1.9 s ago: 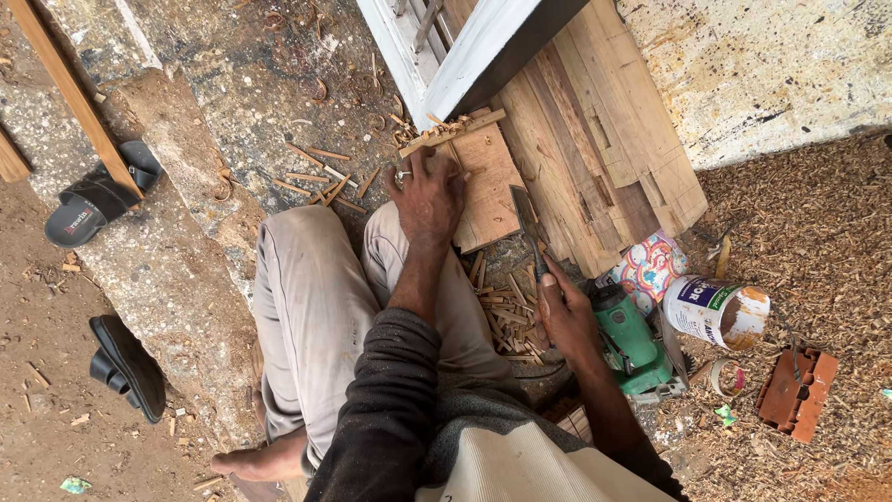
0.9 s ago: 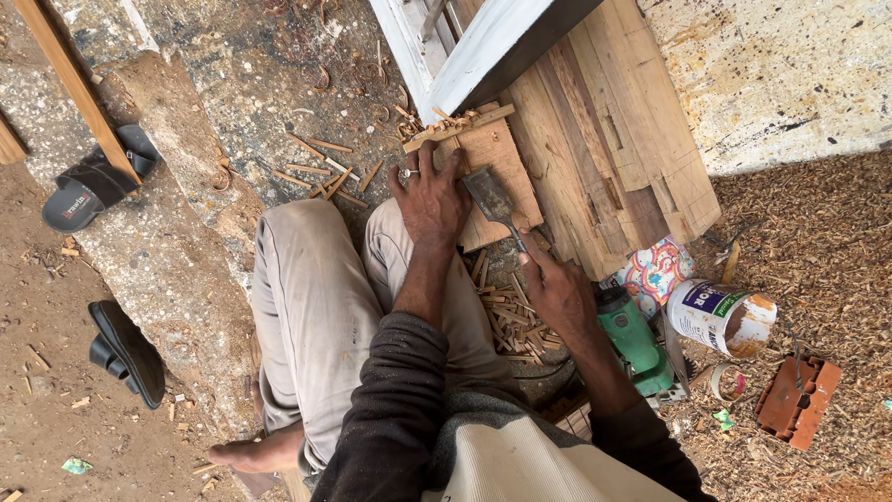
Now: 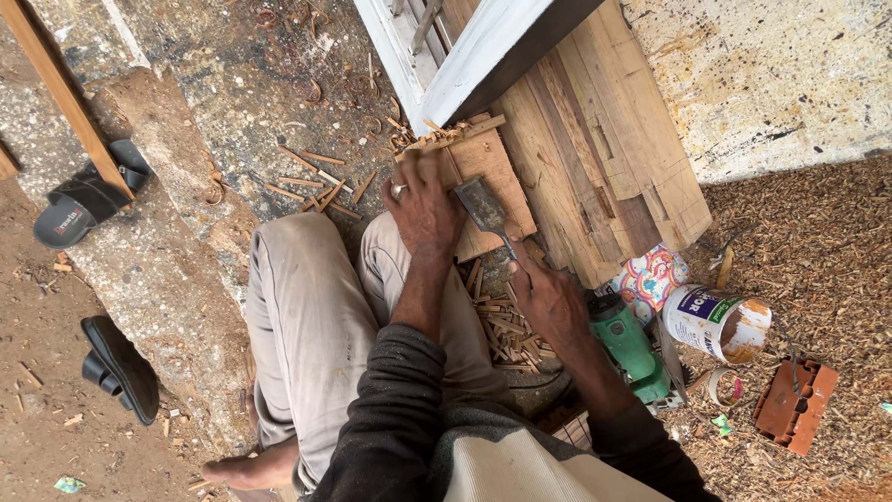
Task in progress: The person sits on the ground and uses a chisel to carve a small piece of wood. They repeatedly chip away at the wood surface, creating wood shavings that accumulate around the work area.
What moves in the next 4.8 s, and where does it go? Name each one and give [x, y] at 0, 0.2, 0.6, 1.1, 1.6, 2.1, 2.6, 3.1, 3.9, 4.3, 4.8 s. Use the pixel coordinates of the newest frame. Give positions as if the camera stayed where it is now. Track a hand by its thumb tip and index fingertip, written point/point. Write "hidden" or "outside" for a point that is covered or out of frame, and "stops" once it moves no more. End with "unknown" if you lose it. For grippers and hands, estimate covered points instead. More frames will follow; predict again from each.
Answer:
wide chisel with wooden handle: [505, 238] [503, 237] [504, 235] [502, 225] [490, 197] [501, 223] [488, 199] [522, 220] [534, 262] [512, 243] [509, 237]
left hand: [446, 196]/[431, 148] [468, 188]/[403, 153] [470, 179]/[400, 144] [453, 184]/[407, 139] [459, 184]/[407, 141] [459, 182]/[412, 139] [456, 178]/[414, 137] [470, 184]/[418, 144] [466, 182]/[454, 181] [461, 192]/[455, 160] [458, 192]/[455, 166]
right hand: [513, 267]/[516, 237] [514, 268]/[519, 234] [513, 270]/[519, 237] [507, 256]/[514, 221] [496, 226]/[503, 194] [506, 259]/[515, 224] [500, 240]/[509, 207] [532, 215]/[512, 218] [540, 296]/[530, 285] [525, 278]/[533, 256] [527, 271]/[527, 246]

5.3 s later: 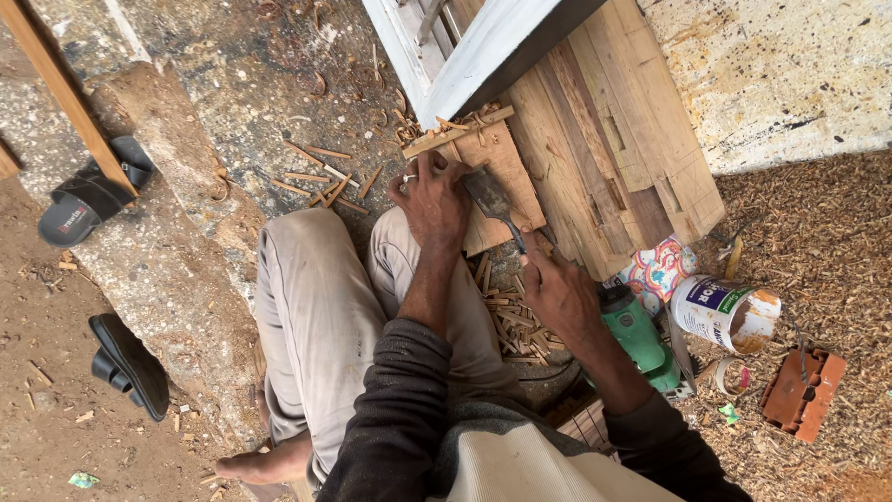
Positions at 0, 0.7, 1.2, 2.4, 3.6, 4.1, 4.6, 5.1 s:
wide chisel with wooden handle: [511, 227] [498, 212] [492, 193] [518, 240] [484, 198] [542, 228] [499, 268] [450, 286]
thin wooden peg: [456, 152] [454, 144] hidden [460, 158] hidden [458, 158] [405, 168] hidden
left hand: [457, 181]/[468, 170] [452, 176]/[466, 161] [461, 183]/[448, 145] [469, 188]/[459, 168] [448, 183]/[456, 161] [475, 182]/[458, 182] [387, 179]/[386, 180] [327, 167]/[313, 163]
right hand: [526, 264]/[529, 228] [507, 251]/[516, 213] [497, 228]/[507, 193] [532, 271]/[536, 246] [494, 234]/[503, 206] [553, 255]/[550, 238] [518, 309]/[508, 285] [464, 316]/[465, 290]

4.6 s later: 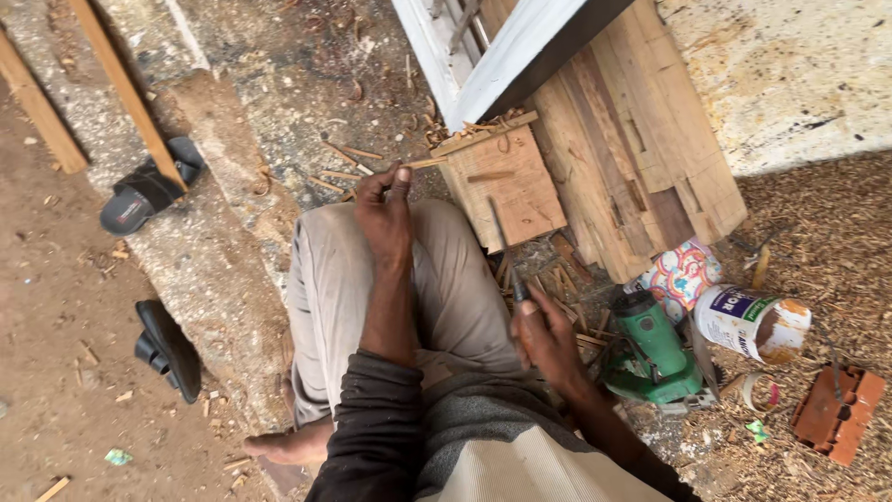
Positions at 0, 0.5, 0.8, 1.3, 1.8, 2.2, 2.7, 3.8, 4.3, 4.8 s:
wide chisel with wooden handle: [510, 265] [461, 280] [456, 274] [453, 274] [448, 279] [457, 289] [525, 307] hidden [533, 164] [527, 177]
left hand: [405, 173]/[404, 175] [349, 160]/[335, 155] [531, 260]/[549, 255] [533, 286]/[555, 278] [558, 285]/[567, 283] [504, 186]/[495, 155] [473, 190]/[475, 168] [478, 162]/[481, 159] [459, 177]/[463, 153] [471, 190]/[474, 171]
right hand: [527, 306]/[518, 283] [473, 310]/[476, 286] [464, 318]/[470, 294] [463, 330]/[466, 305] [463, 329]/[466, 303] [464, 315]/[469, 289] [517, 315]/[529, 302] [505, 172]/[529, 174] [519, 200]/[539, 191] [514, 213]/[531, 200]

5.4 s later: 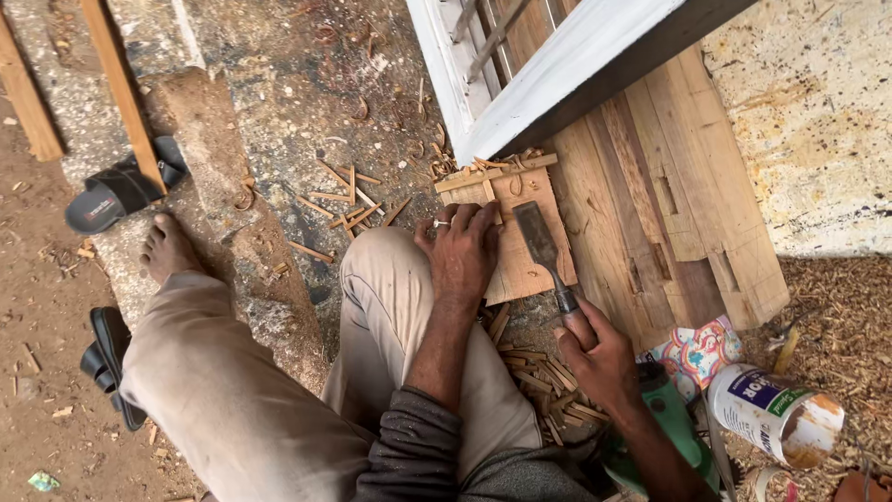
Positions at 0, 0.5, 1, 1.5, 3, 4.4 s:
wide chisel with wooden handle: [556, 279] [559, 264] [571, 272] [563, 280] [545, 287] [540, 295]
left hand: [498, 229]/[496, 205] [495, 230]/[490, 208] [491, 217]/[481, 205] [496, 224]/[483, 218] [491, 228]/[493, 206] [481, 232]/[484, 199]
right hand: [563, 332]/[569, 297] [570, 309]/[580, 271] [577, 324]/[591, 287] [569, 332]/[582, 296] [553, 338]/[567, 302] [542, 338]/[558, 300]

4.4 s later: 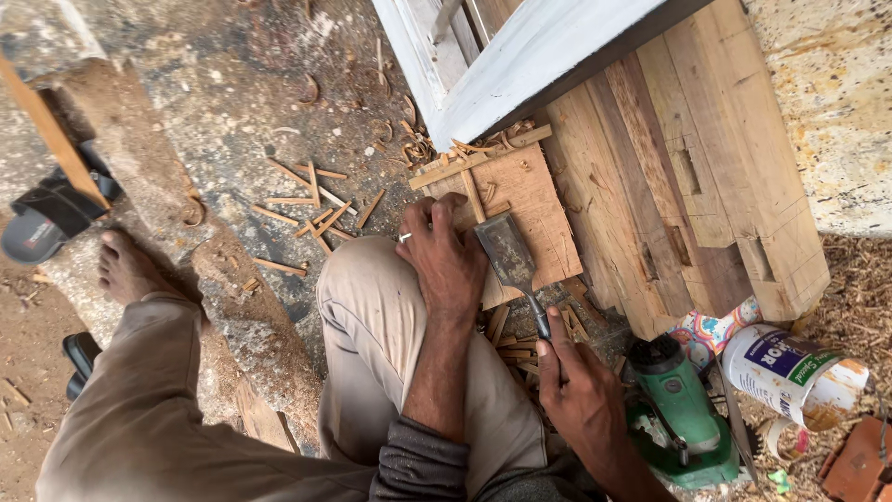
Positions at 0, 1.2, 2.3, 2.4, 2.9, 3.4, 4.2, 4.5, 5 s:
wide chisel with wooden handle: [534, 303] [543, 299] [530, 300] [530, 297] [526, 292] [522, 273] [509, 242] [547, 249] [576, 282]
left hand: [459, 236]/[457, 201] [475, 234]/[455, 208] [486, 233]/[494, 244] [483, 239]/[495, 239] [473, 238]/[480, 226] [464, 222]/[461, 218] [463, 213]/[460, 210] [476, 216]/[462, 204] [486, 220]/[476, 213]
right hand: [541, 351]/[555, 308] [552, 345]/[567, 304] [535, 353]/[550, 308] [535, 349]/[550, 306] [533, 343]/[546, 298] [532, 323]/[541, 278] [517, 288]/[528, 248] [570, 286]/[552, 256] [598, 327]/[581, 300]

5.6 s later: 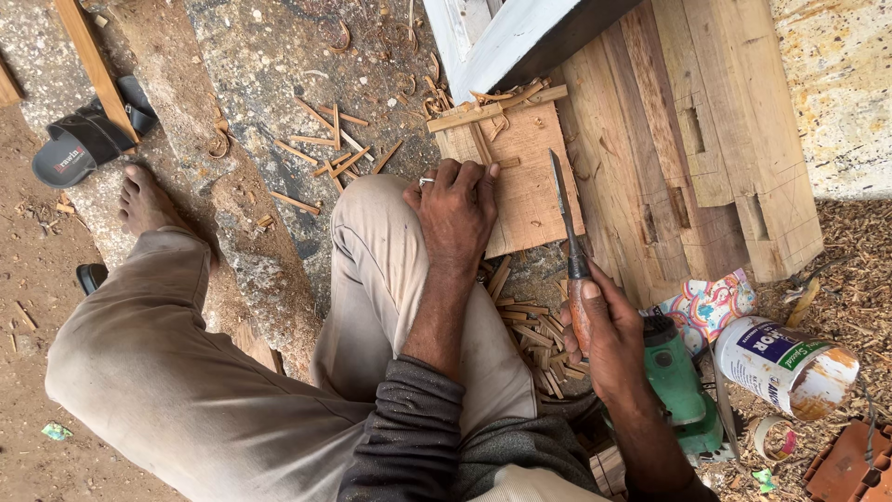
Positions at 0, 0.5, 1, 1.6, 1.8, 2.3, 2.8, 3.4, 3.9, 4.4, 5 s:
wide chisel with wooden handle: [573, 243] [562, 245] [538, 247] [539, 248] [537, 248] [538, 248] [537, 249] [535, 247] [527, 206] [531, 241] [522, 220]
short wooden peg: [481, 144] [483, 139] [481, 136] [484, 136] [485, 137] [484, 135] [483, 137] [487, 140] [488, 119] [487, 139] [483, 131]
left hand: [495, 169]/[482, 177] [491, 178]/[486, 150] [476, 183]/[484, 149] [472, 187]/[487, 147] [473, 185]/[488, 146] [477, 185]/[487, 146] [476, 187]/[487, 147] [485, 179]/[498, 176] [480, 173]/[484, 140] [484, 183]/[498, 177] [481, 185]/[497, 151]
right hand: [588, 287]/[584, 260] [572, 289]/[580, 255] [553, 292]/[562, 259] [552, 295]/[561, 263] [550, 295]/[562, 261] [551, 297]/[563, 263] [549, 293]/[561, 258] [540, 299]/[557, 253] [532, 258]/[548, 216] [534, 289]/[553, 245] [526, 267]/[543, 228]

